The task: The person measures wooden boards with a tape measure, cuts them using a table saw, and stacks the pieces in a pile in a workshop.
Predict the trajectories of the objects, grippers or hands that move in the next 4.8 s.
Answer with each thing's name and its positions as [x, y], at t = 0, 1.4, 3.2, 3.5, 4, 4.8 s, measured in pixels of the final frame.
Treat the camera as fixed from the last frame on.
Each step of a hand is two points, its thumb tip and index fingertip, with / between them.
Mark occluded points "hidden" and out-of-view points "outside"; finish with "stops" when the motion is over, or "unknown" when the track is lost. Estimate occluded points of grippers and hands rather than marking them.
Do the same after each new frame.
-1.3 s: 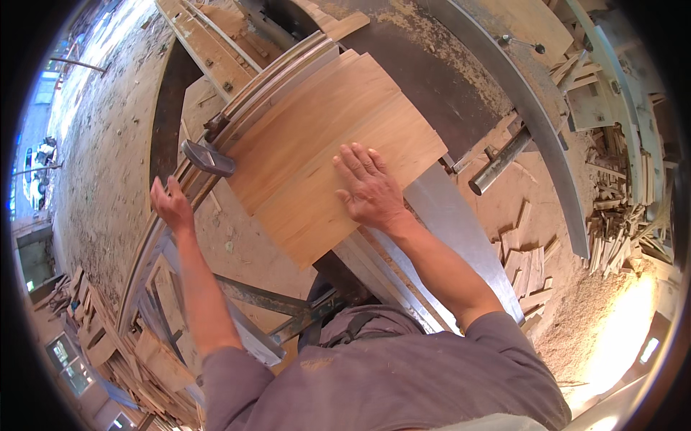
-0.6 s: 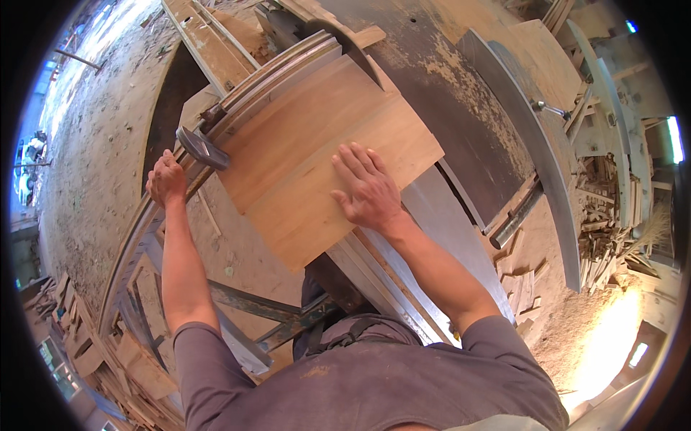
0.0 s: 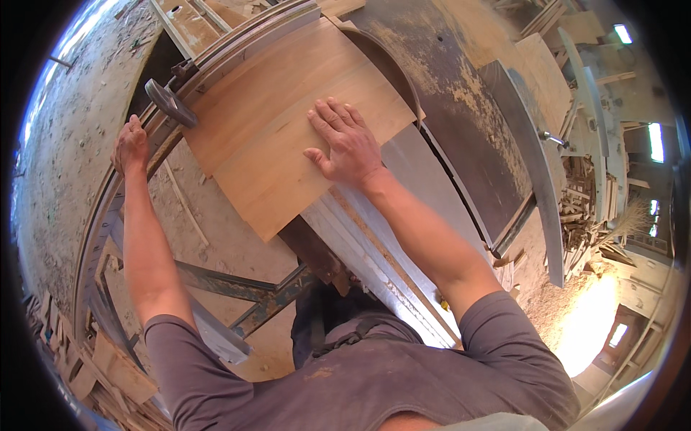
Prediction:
square glued wooden panel: [297, 124] [367, 219] [480, 268] [435, 256] [406, 231] [405, 230]
sliding saw table with crosscut fence: [186, 92] [241, 156] stops
left hand: [134, 116]/[134, 124] [246, 238]/[215, 235] [404, 280]/[417, 260] [360, 275]/[369, 272] [341, 272]/[344, 265] [404, 298]/[401, 287]
right hand: [310, 150]/[314, 113] [394, 239]/[399, 209] [494, 297]/[502, 279] [489, 252]/[489, 237] [483, 204]/[487, 187] [426, 257]/[430, 239]

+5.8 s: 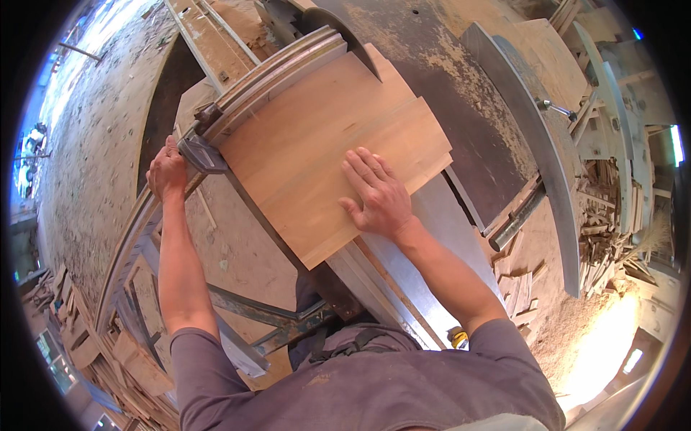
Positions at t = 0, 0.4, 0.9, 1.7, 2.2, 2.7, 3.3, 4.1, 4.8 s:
square glued wooden panel: [329, 156] [296, 112] [256, 81] [273, 120] [319, 194] [359, 275] [362, 363] outside [514, 410]
sliding saw table with crosscut fence: [211, 127] [192, 90] [162, 60] [118, 105] outside stops
left hand: [169, 136]/[173, 149] [160, 103]/[161, 114] [150, 85]/[150, 97] [143, 110]/[147, 125] [224, 242]/[187, 221] [284, 323]/[251, 290] [280, 348]/[282, 344] outside outside/[501, 428]
right hand: [345, 199]/[349, 164] [312, 149]/[317, 119] [279, 108]/[282, 83] [306, 151]/[303, 121] [362, 223]/[362, 190] [423, 297]/[448, 276] [396, 384]/[400, 376] outside outside/[507, 430]

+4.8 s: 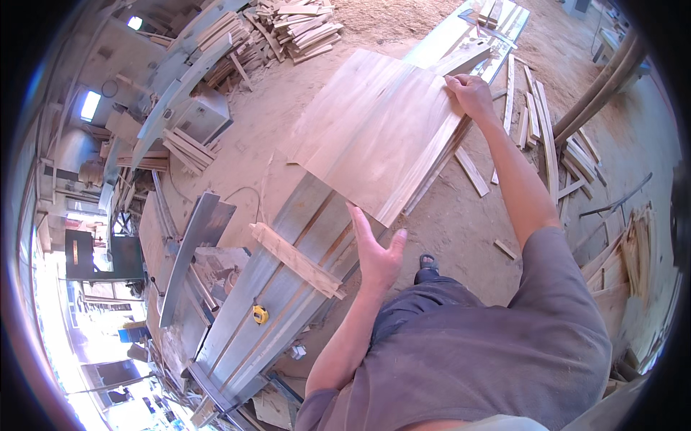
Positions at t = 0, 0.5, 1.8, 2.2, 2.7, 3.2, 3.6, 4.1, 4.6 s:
square glued wooden panel: [378, 131] [374, 128] [373, 112] [373, 118] [385, 115] [385, 115] [385, 115] [385, 115] hidden
long smooth wooden panel: hidden hidden hidden hidden [596, 323] [596, 323] [596, 323] [596, 316] [601, 304]
left hand: [399, 229]/[351, 203] [387, 215]/[340, 193] [365, 194]/[338, 176] [372, 200]/[341, 184] [375, 238]/[355, 206] [410, 289]/[421, 274] [458, 300]/[467, 288] [497, 291]/[501, 276] [549, 251]/[551, 247]
right hand: [447, 79]/[449, 85] [451, 77]/[451, 84] [453, 82]/[452, 80] [448, 84]/[445, 82] [479, 190]/[482, 183] [442, 349]/[442, 347] [477, 355]/[478, 352] [553, 360]/[553, 360] [566, 331]/[564, 332]

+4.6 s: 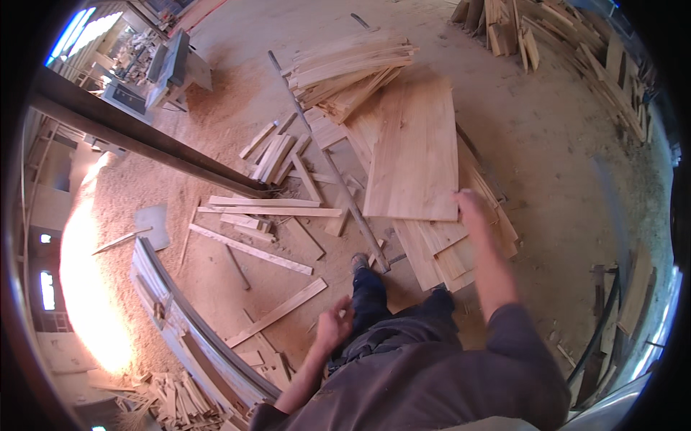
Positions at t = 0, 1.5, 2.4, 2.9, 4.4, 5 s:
long smooth wooden panel: [413, 151] [426, 211] [429, 226] [408, 162] stops
knotty wooden panel with uneven ends: [348, 59] [348, 59] [347, 63] [323, 114] [406, 195] [412, 205]
left hand: [350, 309]/[347, 298] [327, 188]/[328, 188] [329, 90]/[334, 92] [298, 156]/[303, 156] [350, 215]/[366, 211] [335, 191]/[341, 174]
right hand: [451, 197]/[452, 201] [384, 266]/[381, 268] [388, 260]/[387, 264] [354, 138]/[359, 137] [393, 246]/[395, 237] [395, 252]/[399, 243]

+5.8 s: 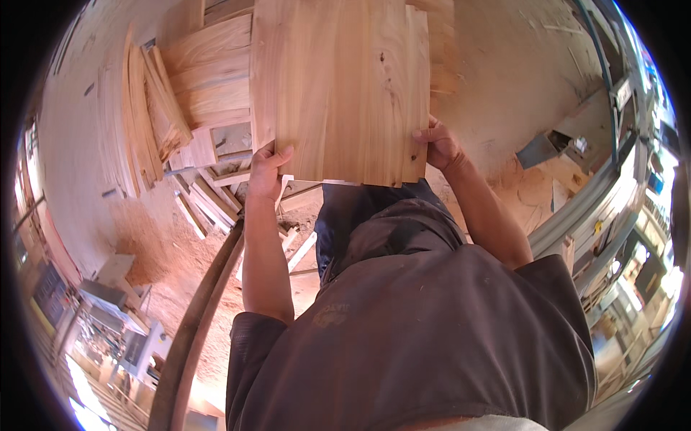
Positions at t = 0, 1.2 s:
knotty wooden panel with uneven ends: [348, 92] [610, 117]
left hand: [291, 146]/[293, 136] [591, 144]/[591, 121]
right hand: [415, 135]/[400, 114] [580, 183]/[581, 163]

